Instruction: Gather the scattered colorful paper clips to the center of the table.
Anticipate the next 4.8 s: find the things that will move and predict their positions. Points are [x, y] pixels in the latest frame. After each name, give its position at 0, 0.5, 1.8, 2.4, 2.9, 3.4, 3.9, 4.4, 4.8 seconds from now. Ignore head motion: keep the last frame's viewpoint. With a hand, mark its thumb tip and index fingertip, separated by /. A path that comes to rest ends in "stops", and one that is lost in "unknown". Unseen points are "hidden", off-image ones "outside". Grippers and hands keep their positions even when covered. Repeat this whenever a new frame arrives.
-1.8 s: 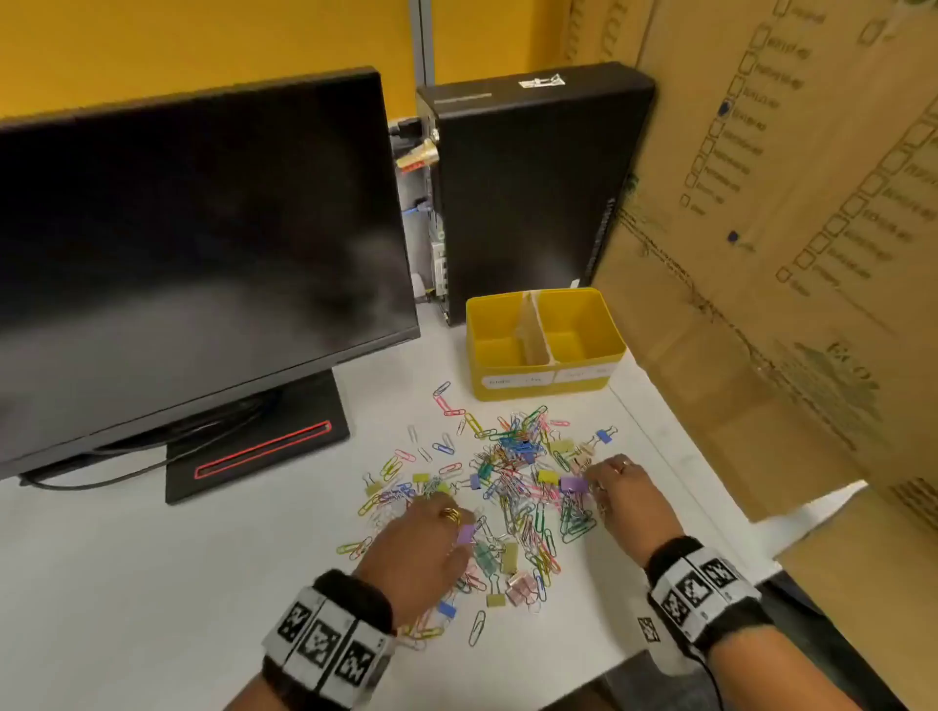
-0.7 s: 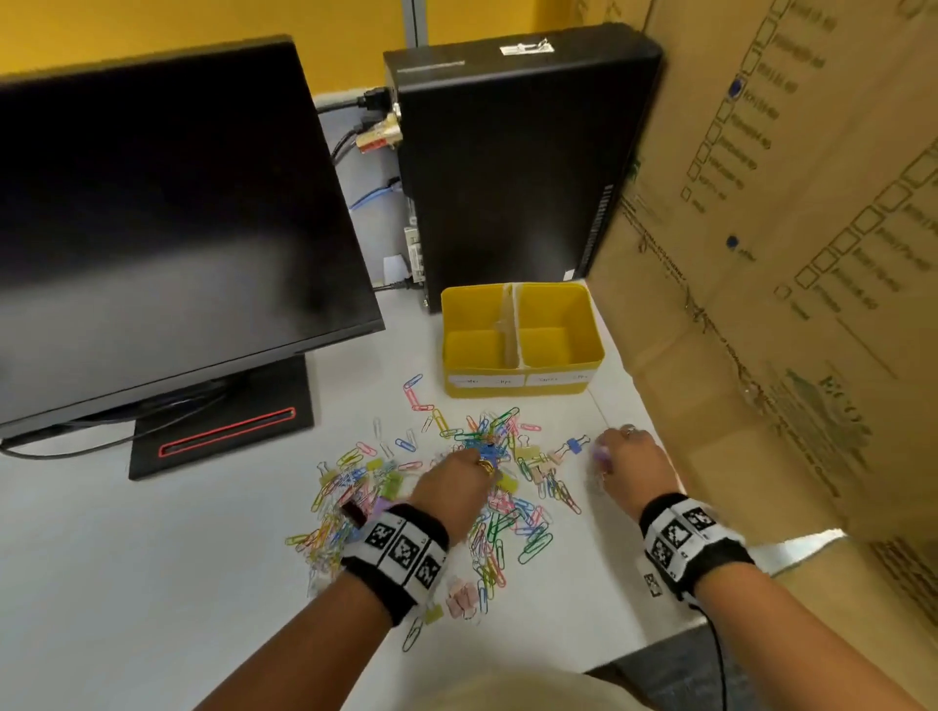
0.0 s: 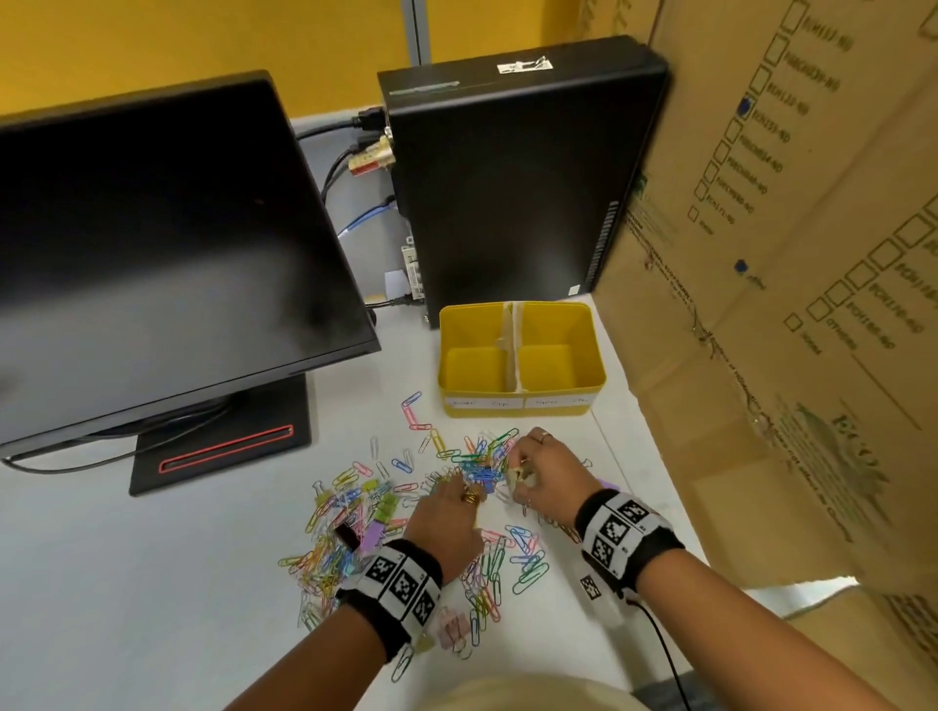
yellow binder clip: hidden hidden [587, 457] [592, 461] [549, 456] stops
pile of colorful paper clips: [495, 528] [495, 528] [477, 486] [479, 531] stops
left hand: [474, 521]/[471, 497] [412, 470]/[412, 447] [478, 533]/[525, 496] [493, 524]/[497, 514] [477, 512]/[486, 512] [420, 476]/[424, 480] [508, 485]/[514, 456] [467, 453]/[477, 442] [405, 451]/[417, 452]
right hand: [517, 491]/[513, 470] [572, 468]/[559, 447] [615, 485]/[605, 457] [605, 482]/[609, 472] [608, 490]/[586, 479] [546, 485]/[544, 486] [524, 473]/[510, 461] [548, 479]/[541, 448] [534, 521]/[519, 509]

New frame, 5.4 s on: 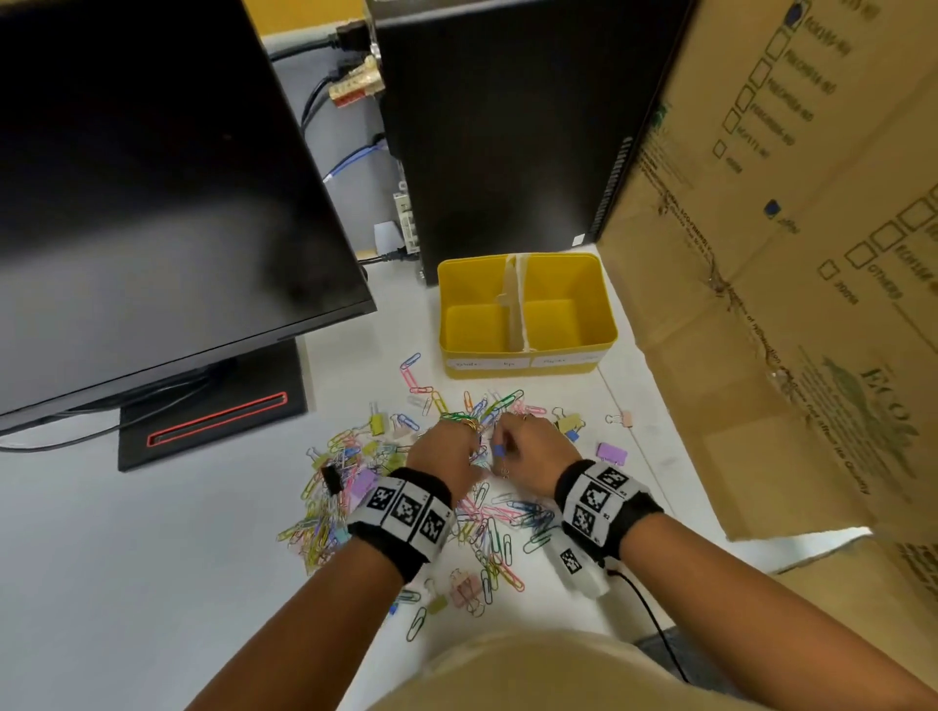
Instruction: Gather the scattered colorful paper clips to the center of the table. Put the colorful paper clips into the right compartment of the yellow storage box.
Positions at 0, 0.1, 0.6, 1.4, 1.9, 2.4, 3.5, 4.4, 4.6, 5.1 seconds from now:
small black binder clip: hidden hidden [481, 436] [512, 428] [571, 414] stops
pile of colorful paper clips: [491, 520] [491, 520] [491, 520] [491, 520] [460, 498] [485, 529] [531, 498] [532, 519] [528, 533] [528, 526]
heap of mixed clips: [340, 487] [340, 487] [340, 487] [340, 487] [340, 487] [340, 487] [347, 538] [353, 501] stops
left hand: [482, 464]/[474, 447] [482, 459]/[469, 446] [428, 444]/[442, 436] [431, 429]/[436, 423] [413, 495]/[420, 481] [473, 594]/[466, 571] [346, 690]/[342, 643] [507, 500]/[499, 448] [519, 464]/[521, 421] [507, 462]/[508, 444]
right hand: [508, 464]/[498, 456] [510, 466]/[502, 449] [539, 423]/[525, 411] [531, 432]/[525, 441] [471, 430]/[448, 403] [512, 500]/[480, 486] [422, 638]/[388, 624] [552, 477]/[538, 438] [545, 482]/[528, 448] [591, 463]/[570, 449]

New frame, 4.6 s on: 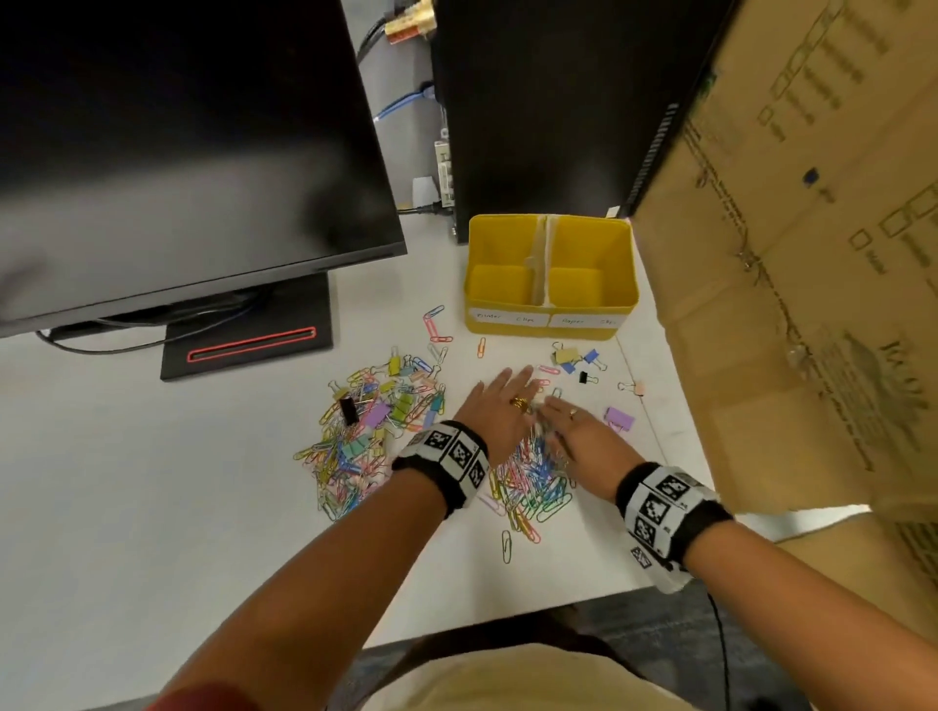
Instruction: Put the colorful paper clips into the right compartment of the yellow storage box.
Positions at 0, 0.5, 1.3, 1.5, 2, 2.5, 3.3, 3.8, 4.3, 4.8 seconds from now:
pile of colorful paper clips: [528, 481] [528, 475] [517, 473] [518, 473] [522, 465] [522, 465] [528, 470] [520, 455] stops
bunch of colorful paper clips: hidden hidden hidden [485, 411] [578, 198] [578, 285] stops
left hand: [527, 415]/[534, 377] [515, 412]/[519, 399] [495, 440]/[503, 425] [485, 422]/[488, 412] [584, 206]/[572, 208] [516, 291]/[524, 302] [532, 545]/[504, 423] [478, 419]/[486, 416] [582, 224]/[583, 223] [531, 347]/[545, 347]
right hand: [550, 434]/[537, 402] [597, 421]/[579, 407] [560, 467]/[546, 458] [592, 462]/[566, 460] [600, 238]/[601, 229] [604, 437]/[586, 420] [547, 475]/[518, 404] [576, 435]/[558, 427] [599, 254]/[604, 245] [603, 448]/[580, 443]

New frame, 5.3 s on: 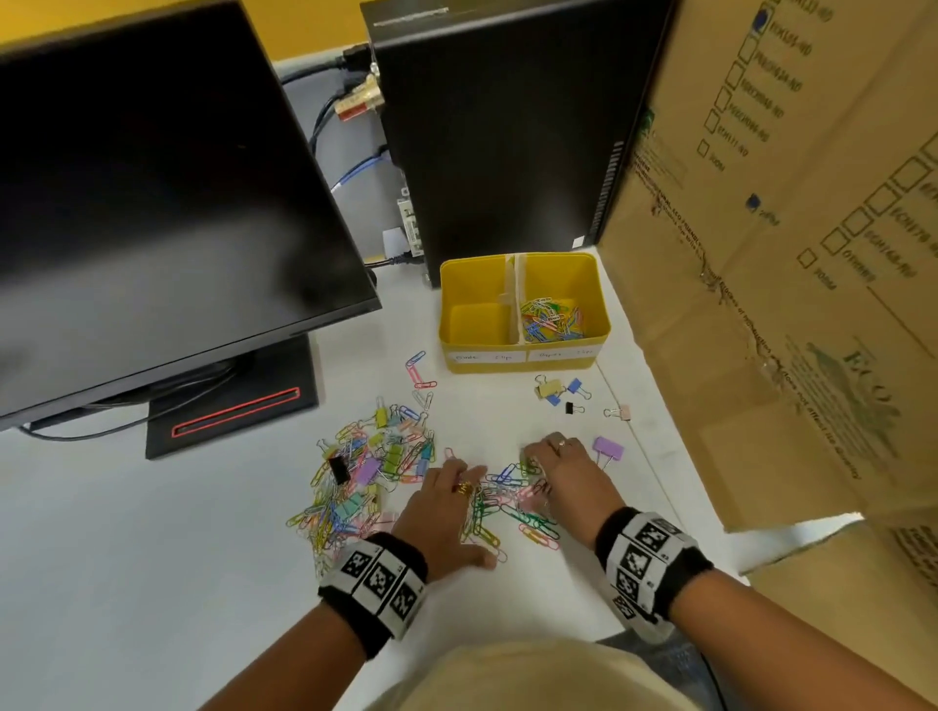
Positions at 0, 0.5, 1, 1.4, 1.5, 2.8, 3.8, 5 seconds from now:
pile of colorful paper clips: [510, 501] [493, 495] [493, 500] [493, 500] [493, 500] [468, 503] [476, 511] [476, 511]
left hand: [502, 556]/[482, 461] [458, 493]/[471, 474] [528, 311]/[529, 323] [536, 318]/[540, 296] [508, 362]/[517, 347] [447, 495]/[453, 466] [423, 430]/[425, 408] [381, 462]/[397, 418]
right hand: [534, 499]/[523, 450] [544, 500]/[514, 471] [569, 300]/[566, 293] [585, 341]/[572, 326] [600, 427]/[574, 419] [494, 496]/[461, 456] [499, 449]/[472, 415] [503, 478]/[460, 444]

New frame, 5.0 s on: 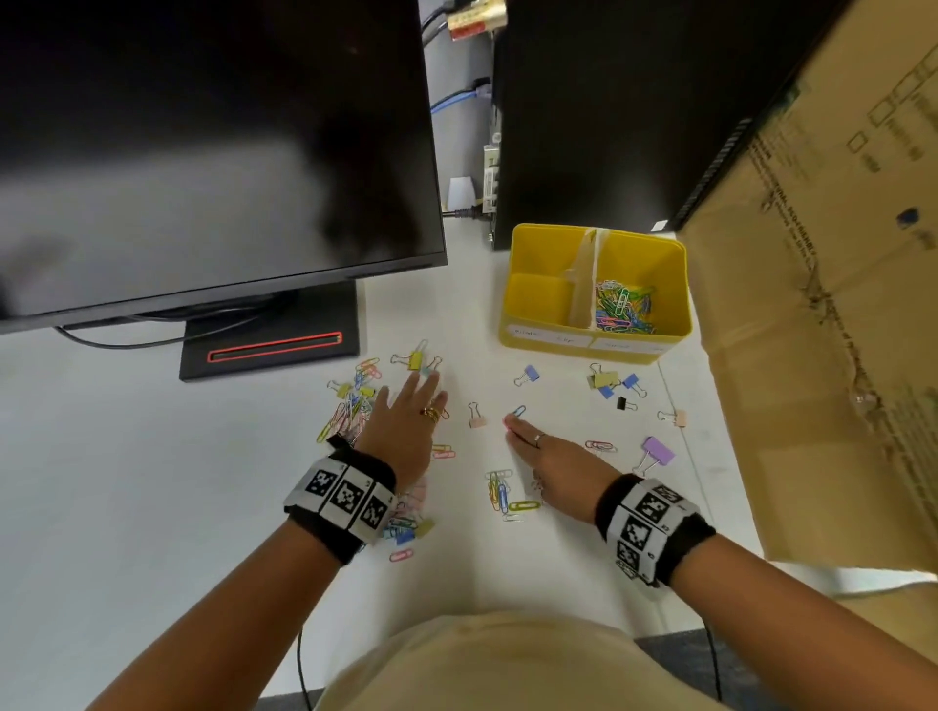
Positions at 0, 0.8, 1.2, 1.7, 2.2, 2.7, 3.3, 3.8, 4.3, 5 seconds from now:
pile of colorful paper clips: [507, 493] [541, 480] [549, 469] [536, 488] [536, 488] [529, 487] [521, 484] [524, 492] [505, 477] hidden
left hand: [421, 426]/[442, 383] [522, 521]/[517, 447] [517, 469]/[523, 450] [543, 411]/[547, 407] [641, 305]/[631, 276] [499, 476]/[488, 434] [485, 501]/[482, 447] [512, 508]/[513, 481] [484, 499]/[508, 462] [481, 483]/[503, 440]
right hand: [546, 465]/[505, 422] [554, 516]/[564, 440] [578, 468]/[565, 453] [637, 416]/[611, 411] [677, 387]/[657, 371] [581, 488]/[570, 452] [549, 531]/[544, 446] [521, 504]/[517, 446] [575, 483]/[546, 458] [587, 484]/[555, 469]

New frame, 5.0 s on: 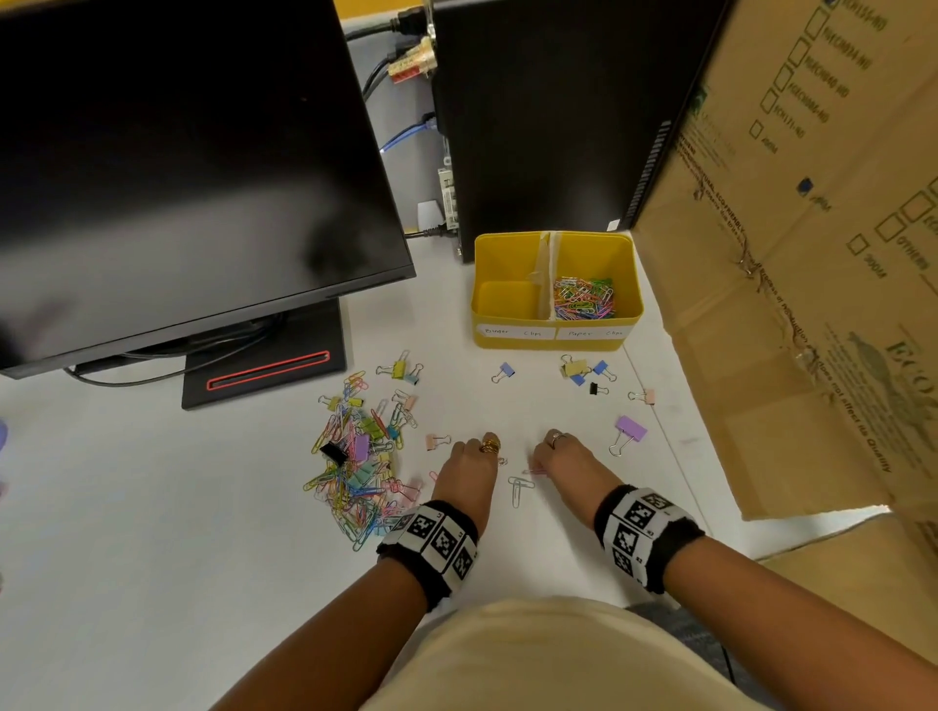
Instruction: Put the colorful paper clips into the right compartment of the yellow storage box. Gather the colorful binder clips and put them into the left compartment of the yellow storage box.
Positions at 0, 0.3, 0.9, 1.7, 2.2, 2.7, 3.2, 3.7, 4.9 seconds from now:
pile of colorful paper clips: hidden hidden [606, 289] [588, 300] stops
left hand: [468, 475]/[486, 434] [474, 473]/[482, 458] [603, 280]/[591, 272] [473, 483]/[496, 444] [446, 486]/[454, 480] [442, 490]/[461, 467] [409, 460]/[434, 458] [448, 493]/[436, 480] [587, 257]/[596, 275]
right hand: [566, 465]/[536, 456] [586, 518]/[561, 505] [582, 509]/[564, 494] [591, 393]/[564, 374] [623, 577]/[595, 542] [619, 503]/[588, 495] [620, 555]/[585, 526] [536, 476]/[529, 481] [614, 277]/[596, 273]

